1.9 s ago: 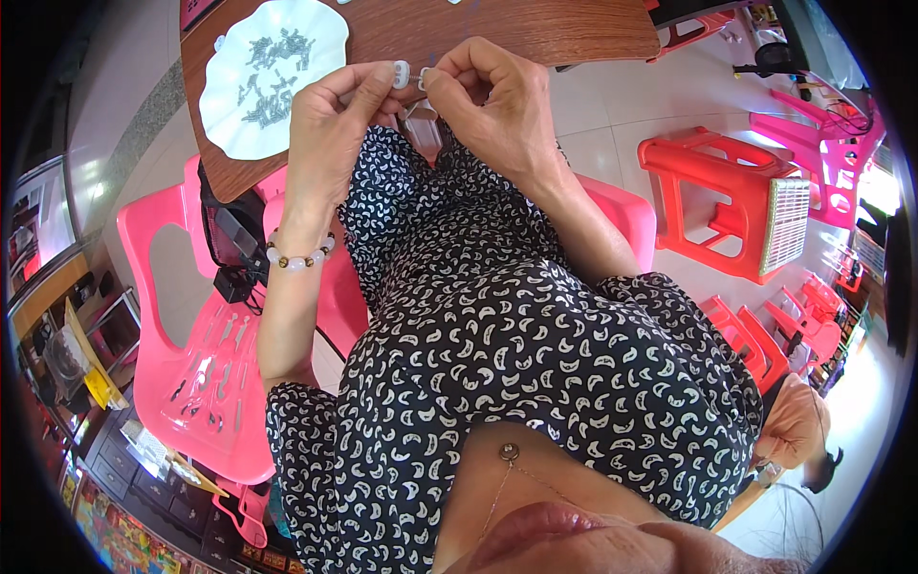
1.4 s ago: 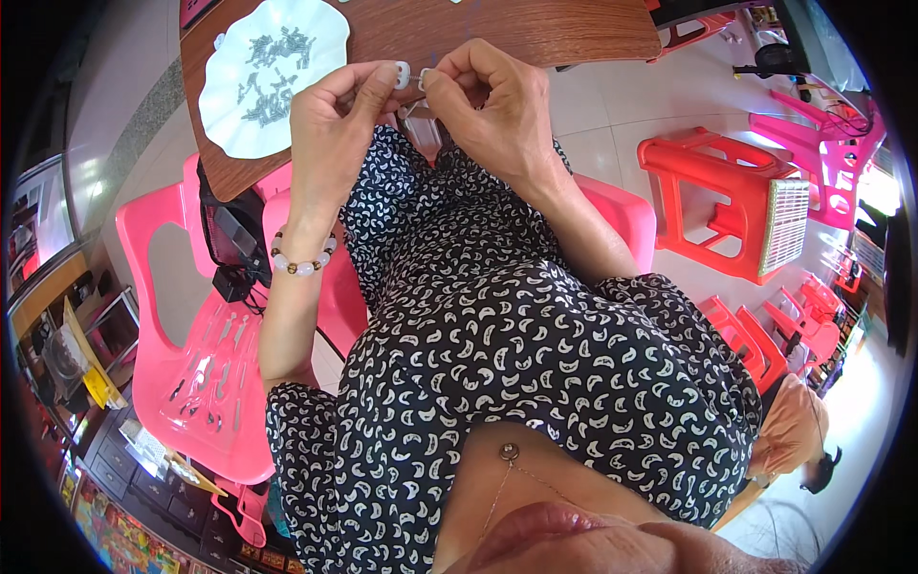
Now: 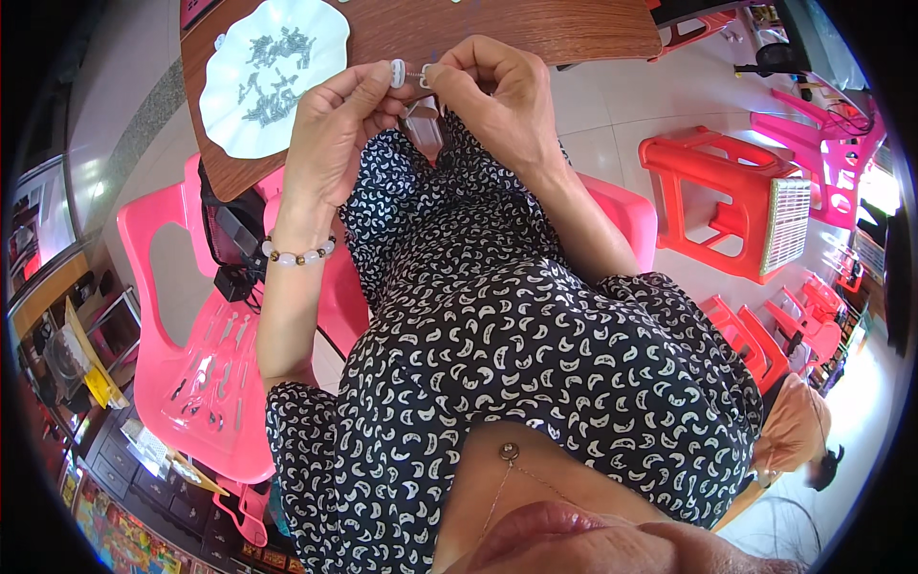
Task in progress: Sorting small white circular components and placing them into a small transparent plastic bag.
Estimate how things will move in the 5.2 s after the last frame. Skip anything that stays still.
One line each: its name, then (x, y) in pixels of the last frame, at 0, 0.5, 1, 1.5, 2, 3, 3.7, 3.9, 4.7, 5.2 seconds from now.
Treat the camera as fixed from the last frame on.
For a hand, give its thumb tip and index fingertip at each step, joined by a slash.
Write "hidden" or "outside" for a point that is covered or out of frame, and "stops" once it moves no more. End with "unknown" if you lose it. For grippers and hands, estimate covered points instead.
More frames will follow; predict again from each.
white plastic cord-lock housing: (397, 73) (400, 73) (403, 66) (407, 63) (407, 64) (407, 70) (413, 72) (420, 69) (425, 81) (432, 86)
left hand: (383, 73)/(406, 69) (390, 69)/(406, 69) (394, 61)/(405, 61) (396, 57)/(408, 58) (394, 59)/(408, 59) (401, 63)/(409, 64) (396, 66)/(410, 65) (408, 68)/(421, 66) (397, 73)/(427, 88) (405, 85)/(426, 93)
right hand: (435, 71)/(443, 85) (432, 75)/(444, 81) (431, 72)/(436, 78) (436, 63)/(441, 73) (437, 68)/(444, 76) (430, 79)/(440, 85) (422, 84)/(424, 88) (427, 79)/(431, 91) (438, 102)/(409, 64) (426, 104)/(400, 64)

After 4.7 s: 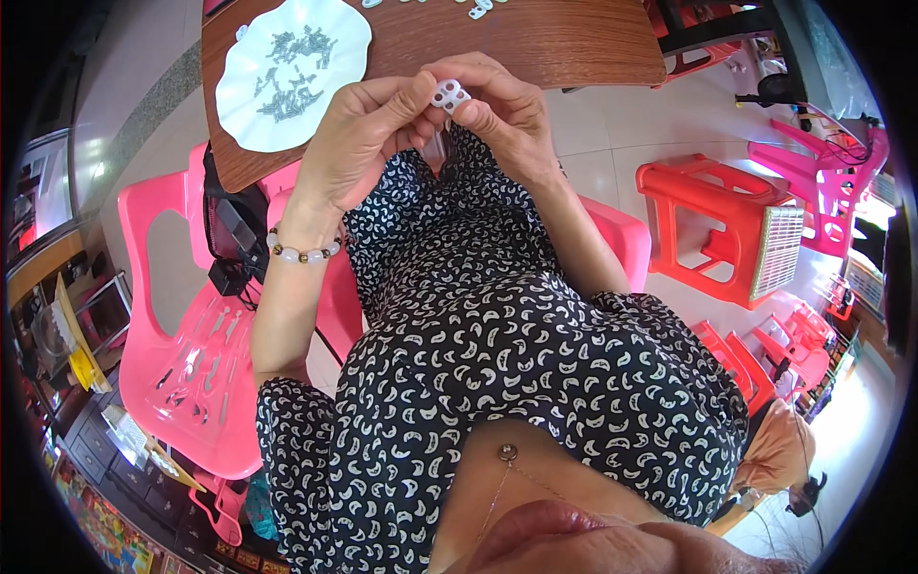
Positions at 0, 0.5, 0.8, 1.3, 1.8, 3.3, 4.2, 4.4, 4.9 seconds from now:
white plastic cord-lock housing: (445, 93) (450, 98) (455, 100) (457, 92) (439, 68) (424, 73) hidden hidden hidden
white plastic cord-lock insert: (456, 100) (456, 103) (459, 103) (451, 85) (443, 70) (427, 75) hidden hidden hidden
left hand: (419, 83)/(444, 100) (425, 95)/(443, 105) (431, 99)/(450, 109) (430, 95)/(448, 108) (413, 67)/(438, 79) (404, 74)/(425, 82) (366, 84)/(393, 87) stops
right hand: (455, 114)/(430, 75) (444, 115)/(421, 75) (454, 116)/(420, 82) (457, 104)/(418, 86) (460, 68)/(413, 50) (435, 70)/(404, 57) outside outside outside

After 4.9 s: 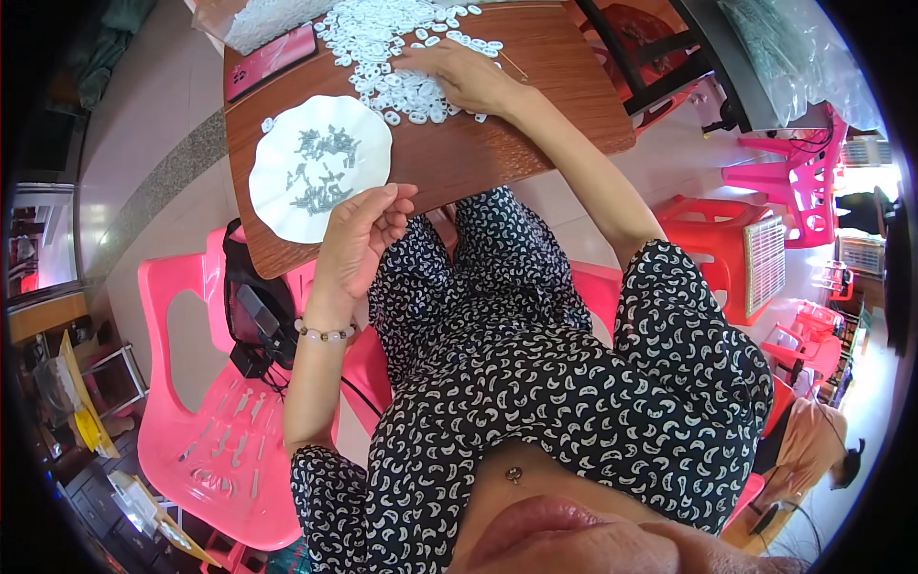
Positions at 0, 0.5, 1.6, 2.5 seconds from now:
left hand: (390, 188)/(411, 192) (358, 176)/(348, 158) (311, 144)/(321, 137) (338, 172)/(333, 171)
right hand: (436, 72)/(400, 64) (430, 105)/(426, 94) (348, 145)/(343, 139) (389, 148)/(389, 141)

